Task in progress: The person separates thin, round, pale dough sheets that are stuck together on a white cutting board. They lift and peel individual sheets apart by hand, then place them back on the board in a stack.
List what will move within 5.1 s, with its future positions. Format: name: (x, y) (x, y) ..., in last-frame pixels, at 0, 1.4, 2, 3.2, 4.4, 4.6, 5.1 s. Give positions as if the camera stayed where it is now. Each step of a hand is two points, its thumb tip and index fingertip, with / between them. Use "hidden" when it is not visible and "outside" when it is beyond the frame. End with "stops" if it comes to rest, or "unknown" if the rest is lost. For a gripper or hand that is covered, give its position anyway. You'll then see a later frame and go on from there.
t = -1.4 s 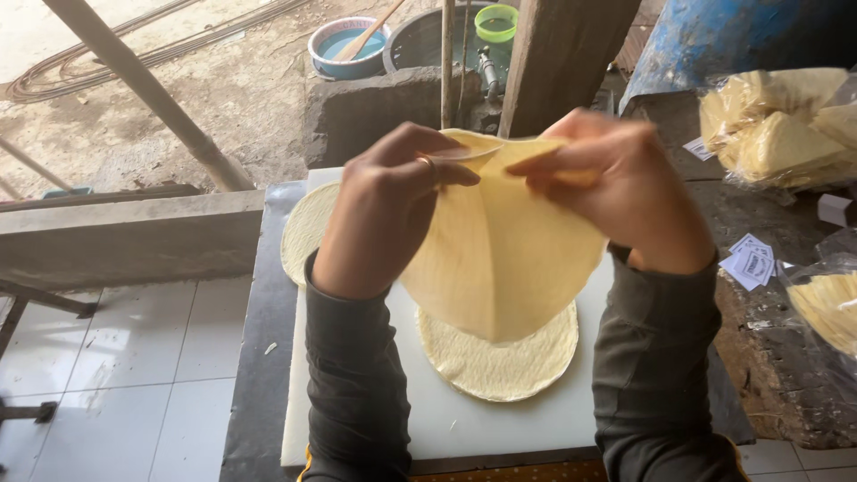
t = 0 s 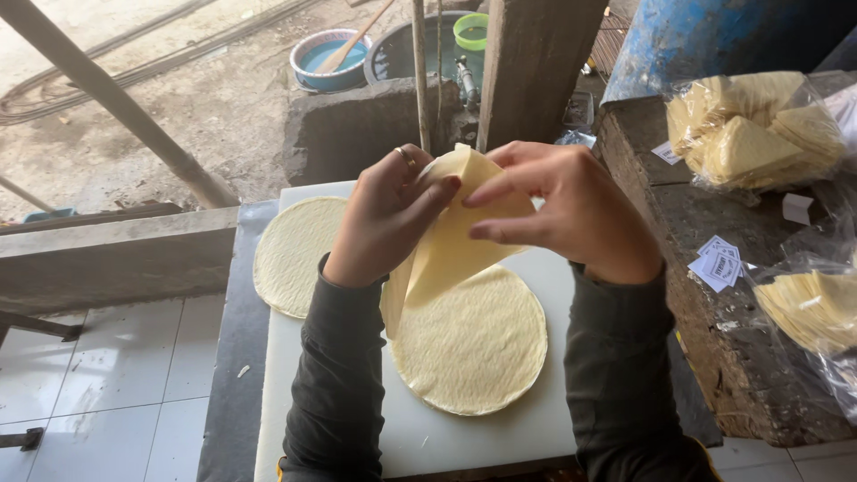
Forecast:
thin round pale dough sheet: (418, 241) (445, 232) (446, 228) (443, 207) (297, 224) (300, 227) (281, 260)
layered round pale dough sheets: (462, 228) (494, 228) (515, 223) (519, 205) (536, 153) (519, 182) (511, 218)
left hand: (457, 185)/(450, 174) (470, 195)/(455, 177) (469, 181)/(443, 177) (481, 203)/(460, 176) (279, 170)/(245, 209) (259, 176)/(258, 185) (248, 205)/(250, 219)
right hand: (479, 229)/(475, 206) (492, 181)/(496, 172) (516, 165)/(530, 155) (532, 168)/(530, 158) (584, 100)/(620, 79) (562, 147)/(564, 130) (467, 351)/(476, 276)

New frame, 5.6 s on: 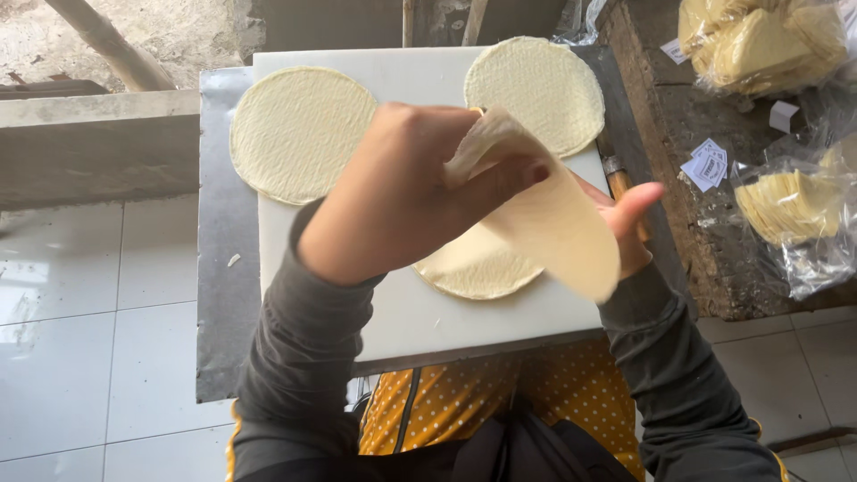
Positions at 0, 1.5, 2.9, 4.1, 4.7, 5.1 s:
thin round pale dough sheet: (542, 208) (486, 209) (475, 190) stops
layered round pale dough sheets: (536, 96) (536, 96) (479, 32) (420, 107) stops
left hand: (525, 179)/(510, 163) (427, 180)/(420, 141) (412, 135)/(432, 143) (431, 158)/(434, 157) (428, 168)/(429, 165) (428, 158)/(429, 158)
right hand: (647, 199)/(513, 164) (527, 187)/(535, 173) (475, 101)/(481, 93) (446, 148)/(443, 137) (448, 146)/(453, 144) (444, 149)/(444, 146)

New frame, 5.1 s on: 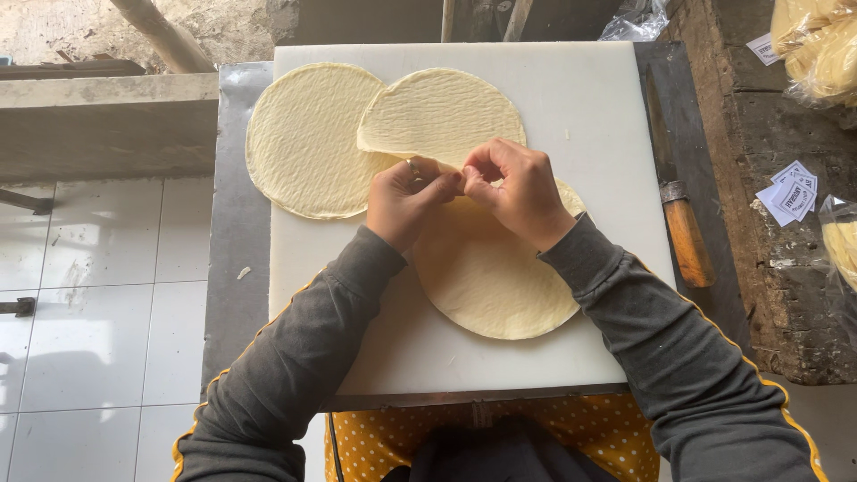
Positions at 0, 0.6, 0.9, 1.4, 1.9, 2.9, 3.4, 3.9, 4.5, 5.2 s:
thin round pale dough sheet: hidden hidden hidden hidden hidden (491, 208) (501, 189) (497, 182) (500, 182) (504, 187)
layered round pale dough sheets: (442, 127) (447, 128) (450, 126) (454, 133) (457, 138) (461, 187) (455, 195) (446, 200) (439, 212) (435, 227)
left hand: (453, 178)/(453, 177) (454, 182)/(447, 183) (448, 179)/(458, 167) (443, 162)/(454, 145) (446, 170)/(450, 140) (447, 167)/(447, 154) (439, 171)/(445, 153) (437, 164)/(442, 151) (433, 161)/(435, 148) (430, 180)/(448, 166)
right hand: (471, 170)/(472, 167) (477, 153)/(483, 154) (474, 162)/(466, 150) (484, 151)/(465, 140) (483, 165)/(460, 149) (486, 170)/(465, 162) (487, 165)/(481, 156) (508, 166)/(498, 155) (509, 167)/(498, 154) (520, 203)/(498, 190)

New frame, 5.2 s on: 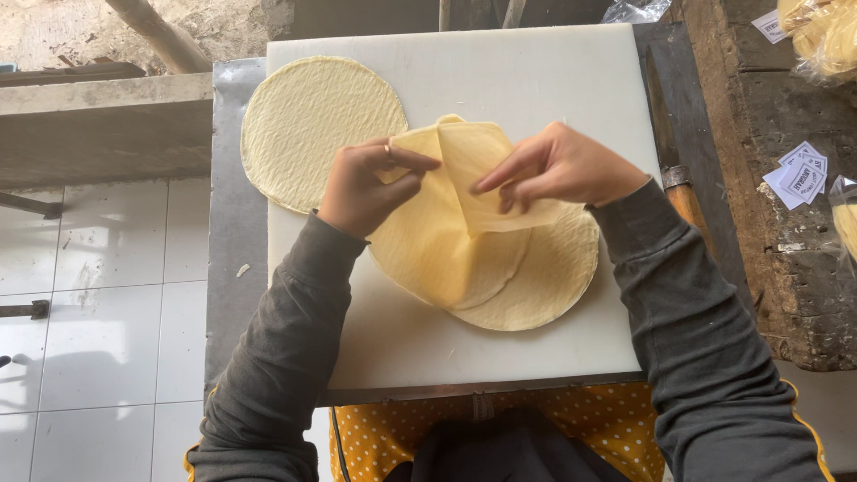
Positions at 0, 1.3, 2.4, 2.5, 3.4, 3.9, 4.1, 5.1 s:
thin round pale dough sheet: (495, 181) (501, 168) (527, 322) (511, 244) (509, 250) (512, 254) (509, 252) (503, 241)
layered round pale dough sheets: (426, 225) (324, 181) (319, 223) stops
left hand: (418, 177)/(435, 163) (273, 172)/(278, 131) (478, 258)/(430, 206) (468, 202)/(427, 157) (433, 252)/(430, 193) (439, 273)/(438, 214) (446, 287)/(440, 225) (409, 227)/(374, 212)
right hand: (512, 197)/(489, 184) (558, 147)/(550, 140) (598, 288)/(577, 171) (557, 227)/(562, 126) (584, 277)/(581, 264) (576, 297)/(577, 285) (568, 301)/(574, 286) (498, 231)/(506, 207)

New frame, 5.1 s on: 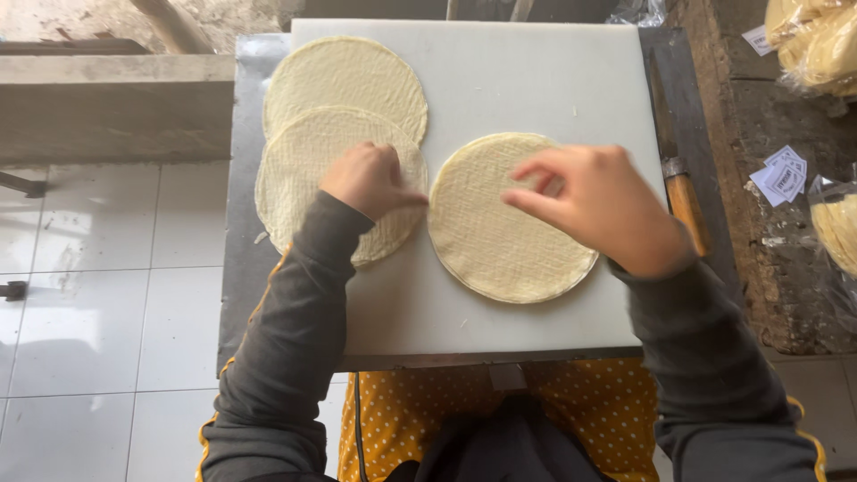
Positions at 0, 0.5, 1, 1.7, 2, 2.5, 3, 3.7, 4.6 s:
layered round pale dough sheets: (337, 185) (333, 182) (397, 186) (393, 186) (392, 186) (396, 183) (397, 182) (409, 188) (426, 182)
left hand: (422, 202)/(390, 186) (392, 211)/(382, 209) (404, 132)/(402, 139) (420, 154)/(416, 141) (402, 148)/(402, 138) (410, 131)/(398, 143) (408, 136)/(417, 128) (423, 139)/(415, 138) (409, 148)/(419, 138)
right hand: (512, 202)/(519, 182) (429, 147)/(425, 149) (421, 156)/(415, 138) (427, 148)/(425, 150) (431, 141)/(433, 145) (434, 143)/(441, 136) (444, 135)/(437, 130) (437, 150)/(423, 133) (453, 122)/(449, 117)

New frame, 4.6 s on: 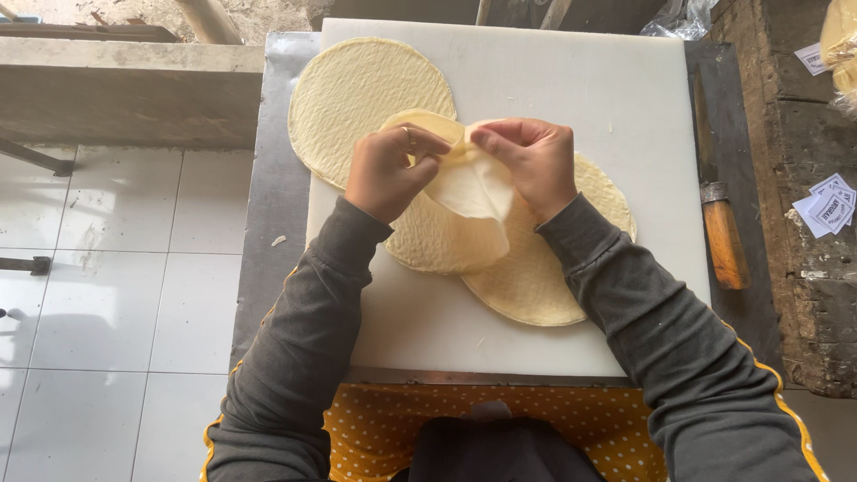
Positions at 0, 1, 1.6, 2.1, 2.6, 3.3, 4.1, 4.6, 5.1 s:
layered round pale dough sheets: (449, 198) (450, 199) (455, 200) (469, 183) (472, 181) (470, 198) (468, 186) (468, 191) (466, 179)
left hand: (432, 159)/(444, 150) (436, 150)/(443, 141) (444, 152)/(437, 145) (448, 149)/(442, 122) (447, 138)/(437, 133) (452, 146)/(453, 144) (446, 141)/(440, 135) (457, 159)/(455, 151) (458, 161)/(449, 140)
right hand: (481, 134)/(477, 128) (464, 155)/(462, 143) (465, 158)/(457, 145) (470, 154)/(467, 122) (489, 140)/(483, 101) (482, 141)/(470, 149) (491, 131)/(488, 139) (481, 142)/(472, 154) (488, 132)/(480, 145)

